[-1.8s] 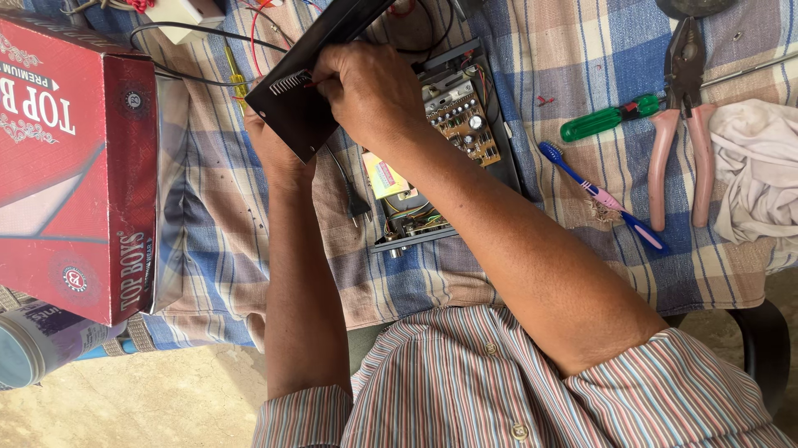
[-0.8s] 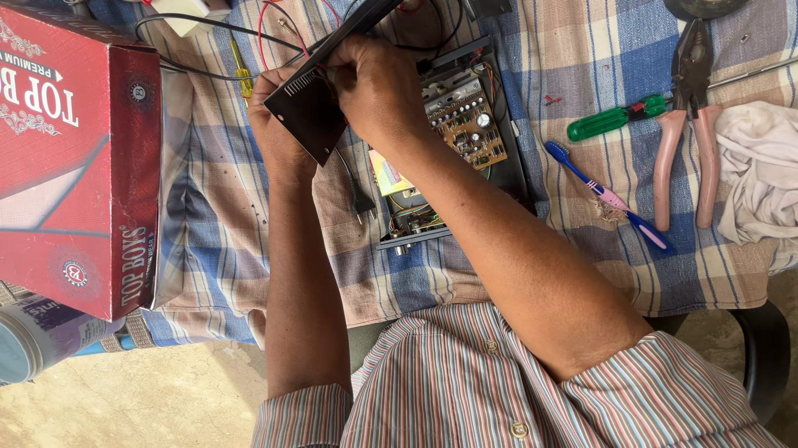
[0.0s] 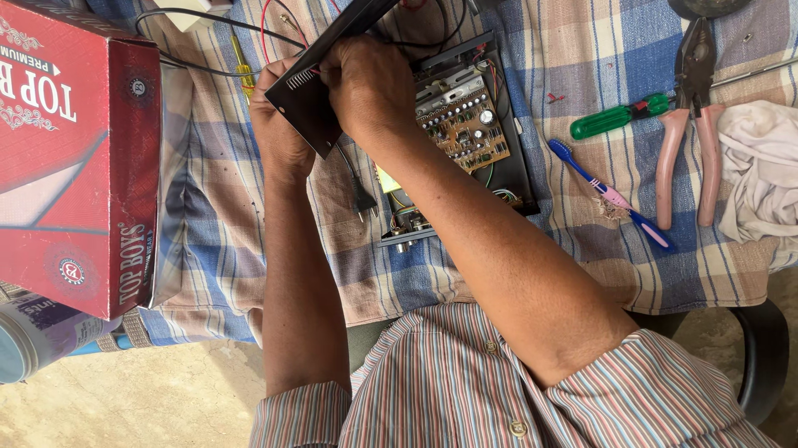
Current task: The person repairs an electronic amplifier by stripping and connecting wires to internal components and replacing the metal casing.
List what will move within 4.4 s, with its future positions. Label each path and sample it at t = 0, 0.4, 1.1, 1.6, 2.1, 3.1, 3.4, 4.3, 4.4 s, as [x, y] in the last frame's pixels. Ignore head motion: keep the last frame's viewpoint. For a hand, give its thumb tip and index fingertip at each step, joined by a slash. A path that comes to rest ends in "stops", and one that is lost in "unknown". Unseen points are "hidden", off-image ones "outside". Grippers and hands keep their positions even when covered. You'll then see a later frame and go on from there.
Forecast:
black metal amplifier cover: [322, 60] [326, 57] [339, 48] [342, 46] [346, 49] [344, 44] [347, 44] [346, 33] [352, 34]
left hand: [307, 76]/[305, 67] [313, 75]/[306, 64] [319, 74]/[317, 65] [320, 81]/[314, 74] [317, 78]/[317, 70] [324, 72]/[315, 74] [328, 72]/[320, 65] [328, 69]/[315, 74] [318, 63]/[314, 72]
right hand: [327, 70]/[326, 71] [331, 74]/[330, 74] [333, 72]/[333, 75] [332, 77]/[328, 73] [330, 76]/[326, 72] [335, 75]/[330, 66] [338, 68]/[333, 64] [339, 74]/[335, 68] [351, 76]/[335, 69]

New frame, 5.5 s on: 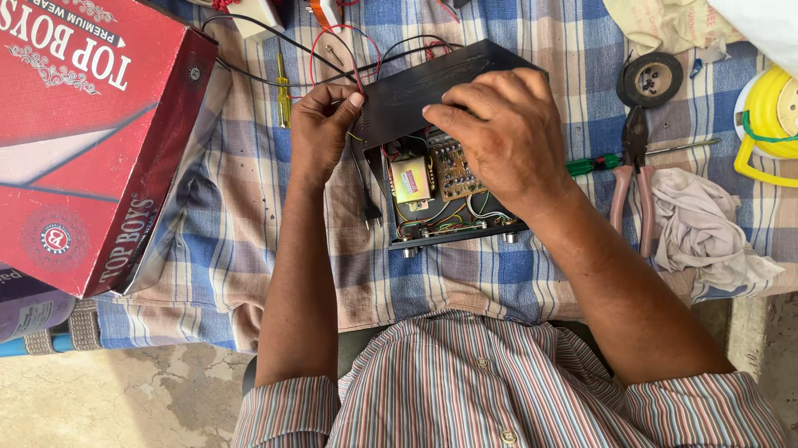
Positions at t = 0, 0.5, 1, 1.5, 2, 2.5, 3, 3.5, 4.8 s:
black metal amplifier cover: [436, 90] [441, 133] [427, 148] [426, 152] [425, 146] [400, 170] [387, 182] stops
thin red wire: [358, 77] [354, 99] [349, 108] [340, 97] [340, 100] [336, 120] [348, 110] stops
left hand: [361, 96]/[359, 95] [343, 122]/[340, 127] [339, 129]/[335, 137] [344, 117]/[334, 123] [344, 122]/[336, 128] [343, 155]/[341, 153] [365, 169]/[338, 138] [339, 128]/[345, 117] [326, 129]/[336, 126]
right hand: [448, 113]/[431, 110] [464, 204]/[444, 194] [486, 103]/[507, 51] [481, 133]/[494, 61] [491, 135]/[513, 63] [406, 152]/[394, 139] [356, 142]/[353, 136] [354, 140]/[356, 136] [357, 106]/[347, 110]

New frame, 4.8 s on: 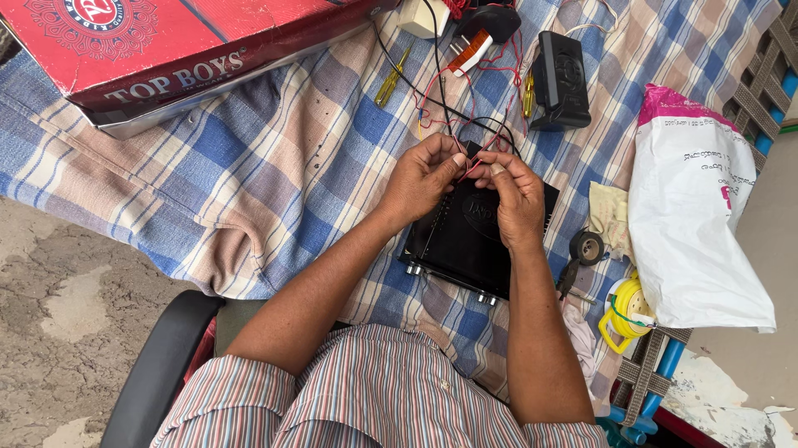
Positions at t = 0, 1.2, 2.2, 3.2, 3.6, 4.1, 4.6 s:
left hand: [464, 157]/[464, 158] [466, 149]/[466, 149] [447, 156]/[448, 160] [433, 136]/[438, 143] [466, 161]/[465, 167] [461, 157]/[458, 166] [450, 154]/[450, 162]
right hand: [494, 163]/[480, 156] [471, 172]/[469, 167] [449, 179]/[452, 172] [478, 169]/[473, 170] [478, 167]/[474, 166] [468, 169]/[467, 167] [467, 171]/[468, 172]

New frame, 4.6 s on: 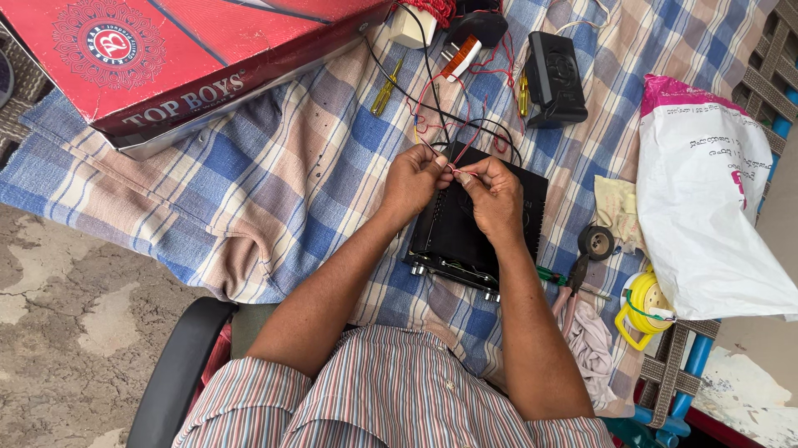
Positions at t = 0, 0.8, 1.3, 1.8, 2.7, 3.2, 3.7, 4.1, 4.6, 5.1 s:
thin red wire: [463, 152] [468, 156] [476, 168] [481, 169] [479, 147] [470, 151] [467, 149] [467, 149] [464, 155] [447, 154]
pink-handled pliers: [571, 290] [571, 290] [563, 315] [584, 313] [507, 211] [501, 199] [499, 195] [499, 197] [485, 208] [468, 212]
left hand: [444, 158]/[444, 165] [457, 175]/[459, 169] [462, 188]/[463, 189] [462, 170]/[462, 176] [471, 170]/[474, 153] [469, 167]/[462, 139] [468, 167]/[462, 137] [470, 164]/[463, 132] [459, 169]/[466, 184] [454, 164]/[434, 163]
right hand: [461, 173]/[461, 174] [591, 280]/[596, 275] [547, 339]/[563, 338] [585, 329]/[572, 328] [512, 264]/[494, 217] [511, 251]/[491, 211] [510, 247]/[489, 209] [505, 247]/[490, 228] [482, 257]/[469, 233] [469, 257]/[460, 237]

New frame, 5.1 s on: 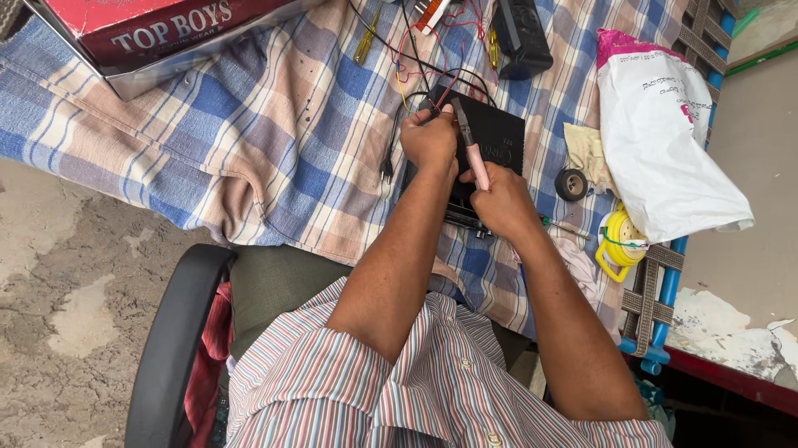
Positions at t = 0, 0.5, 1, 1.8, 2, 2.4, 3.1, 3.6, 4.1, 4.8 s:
thin red wire: [443, 97] [449, 83] [449, 83] [457, 88] [461, 87] [457, 88] [457, 81] [451, 79] [446, 79] [455, 80]
pink-handled pliers: [473, 148] [470, 139] [481, 146] [563, 234] [597, 220] [495, 157] [476, 132] [469, 133] [463, 132] [572, 143]
left hand: [450, 106]/[429, 108] [447, 97]/[426, 104] [440, 97]/[433, 98] [451, 106]/[449, 106] [453, 102]/[452, 105] [451, 103]/[454, 106] [453, 99]/[455, 101] [449, 92]/[448, 92] [439, 90]/[438, 91] [449, 93]/[446, 94]
right hand: [480, 189]/[468, 173] [467, 182]/[471, 175] [484, 194]/[465, 163] [553, 265]/[558, 244] [565, 253]/[566, 232] [495, 205]/[480, 177] [478, 178]/[468, 159] [477, 175]/[467, 163] [467, 167]/[473, 162] [548, 190]/[556, 151]

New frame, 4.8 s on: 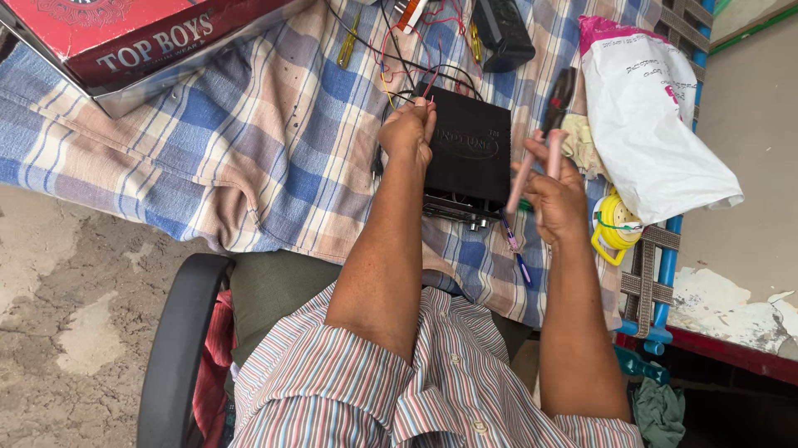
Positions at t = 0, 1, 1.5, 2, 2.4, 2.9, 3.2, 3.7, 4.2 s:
thin red wire: [429, 86] [433, 101] [430, 103] stops
pink-handled pliers: [547, 137] [535, 187] [535, 187] [535, 187] [535, 187] [544, 190] [586, 182] [507, 109] [449, 74]
left hand: [424, 100]/[421, 100] [433, 118]/[431, 119] [436, 124]/[433, 125] [420, 122]/[423, 126] [424, 131]/[424, 126] [425, 121]/[423, 137] [424, 114]/[425, 127] [424, 117]/[424, 121] [420, 118]/[418, 125]
right hand: [529, 185]/[533, 146] [443, 128]/[440, 114] [453, 125]/[459, 126] [571, 108]/[571, 108] [534, 198]/[560, 187] [533, 234]/[554, 212] [552, 232]/[559, 212] [469, 170]/[471, 142] [428, 127]/[433, 126]

